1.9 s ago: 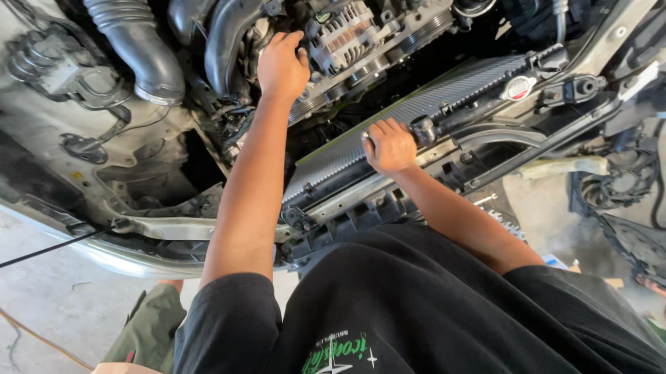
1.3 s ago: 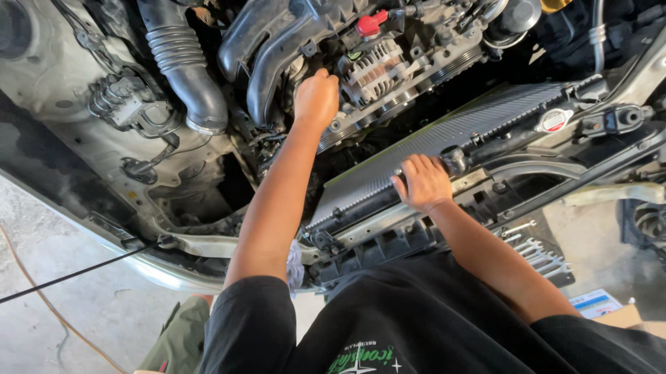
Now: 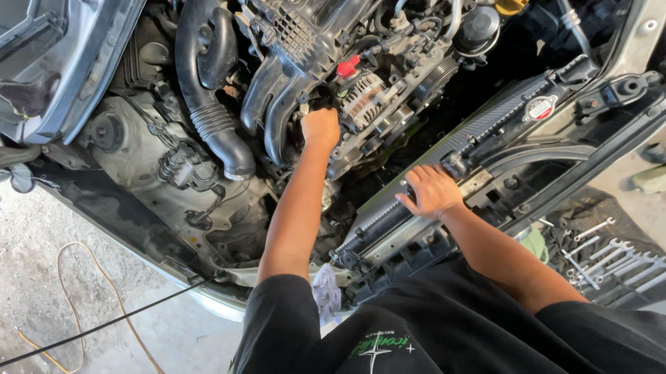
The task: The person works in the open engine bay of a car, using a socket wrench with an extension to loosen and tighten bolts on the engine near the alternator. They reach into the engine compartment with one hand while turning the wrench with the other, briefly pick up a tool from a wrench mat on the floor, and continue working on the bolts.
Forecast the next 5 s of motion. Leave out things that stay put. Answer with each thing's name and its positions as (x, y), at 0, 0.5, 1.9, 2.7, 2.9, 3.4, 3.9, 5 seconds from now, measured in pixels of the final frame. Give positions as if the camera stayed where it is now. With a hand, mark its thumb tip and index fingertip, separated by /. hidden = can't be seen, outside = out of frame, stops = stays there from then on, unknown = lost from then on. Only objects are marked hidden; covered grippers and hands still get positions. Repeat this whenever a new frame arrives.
left hand: (331, 119)/(332, 121) (331, 115)/(328, 123) (335, 125)/(322, 116) (331, 113)/(324, 125) (330, 122)/(326, 118) (333, 115)/(326, 125) (328, 120)/(328, 117) (333, 111)/(326, 106)

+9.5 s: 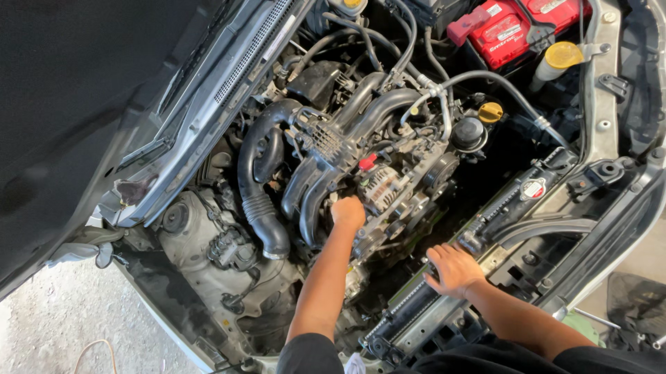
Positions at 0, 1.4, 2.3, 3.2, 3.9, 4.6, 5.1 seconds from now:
left hand: (358, 207)/(354, 206) (360, 207)/(357, 208) (358, 208)/(355, 201) (362, 204)/(351, 198) (363, 207)/(354, 198) (356, 195)/(350, 204) (345, 214)/(342, 221)

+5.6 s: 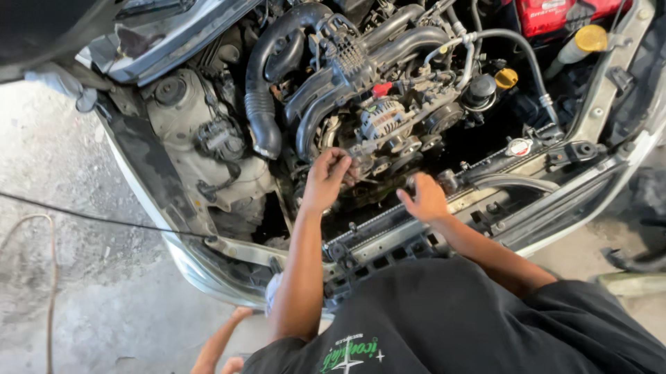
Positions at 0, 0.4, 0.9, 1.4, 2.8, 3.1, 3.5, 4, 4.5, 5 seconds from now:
small chrome socket: (410, 181) (456, 199) (460, 279) (445, 268) (414, 203) (410, 205) (408, 205) (407, 204) (407, 203) (411, 207)
short steel socket extension: (359, 152) (399, 218) (421, 269) (413, 256) (351, 163) hidden hidden hidden hidden hidden
left hand: (347, 160)/(349, 161) (384, 228)/(379, 217) (406, 263)/(406, 266) (399, 257)/(410, 257) (358, 160)/(356, 159) (376, 160)/(364, 160) (371, 162)/(368, 163) (373, 158)/(371, 162) (374, 166)/(369, 168) (371, 153)/(362, 154)
right hand: (400, 190)/(412, 181) (413, 228)/(442, 209) (411, 279)/(446, 274) (408, 268)/(430, 263) (412, 207)/(416, 198) (410, 210)/(413, 202) (410, 210)/(413, 204) stops

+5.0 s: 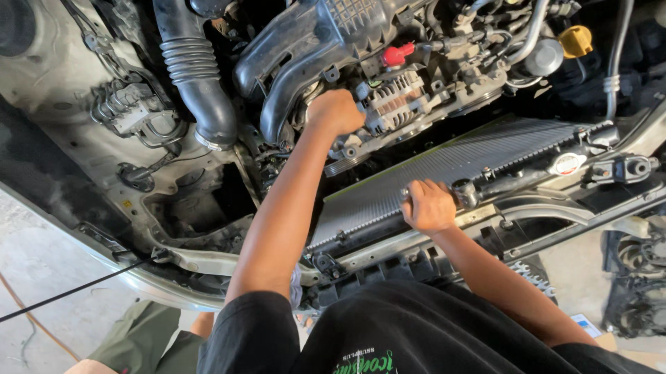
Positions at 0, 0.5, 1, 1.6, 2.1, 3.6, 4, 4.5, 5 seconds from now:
small chrome socket: (406, 193) (407, 197) (403, 192) (393, 184) stops
left hand: (360, 117)/(346, 113) (367, 130)/(363, 132) (357, 129)/(352, 126) (347, 116)/(338, 119) (342, 108)/(335, 112) (346, 118)/(338, 121) (348, 117)/(339, 117) (346, 113)/(335, 119) (339, 113)/(332, 110)
right hand: (406, 200)/(413, 195) (407, 203)/(412, 198) (405, 199)/(410, 193) (396, 196)/(403, 184) stops

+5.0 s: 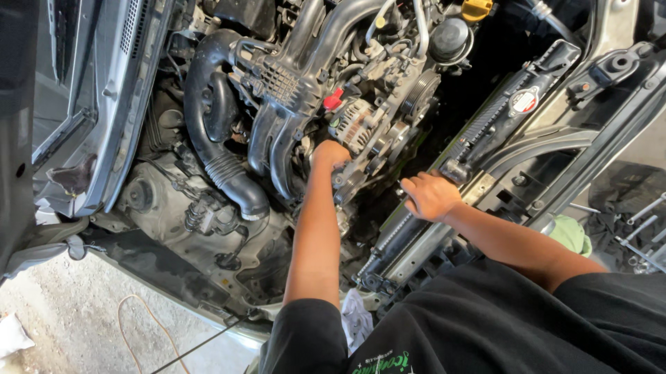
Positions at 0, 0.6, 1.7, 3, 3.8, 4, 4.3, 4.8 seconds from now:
small chrome socket: (401, 192) (401, 191) (400, 193) (451, 243) (631, 336) (652, 347) (655, 293) hidden
left hand: (347, 160)/(341, 160) (352, 156)/(345, 157) (348, 159)/(340, 166) (419, 232)/(447, 226) (585, 278)/(618, 289) (569, 266)/(596, 272) (564, 274)/(568, 289) (543, 281)/(543, 294)
right hand: (410, 201)/(411, 190) (410, 200)/(411, 189) (409, 203)/(411, 192) (447, 261)/(452, 249) (638, 352)/(648, 333) (642, 361)/outside (645, 292)/(646, 283) (617, 255)/(636, 251)

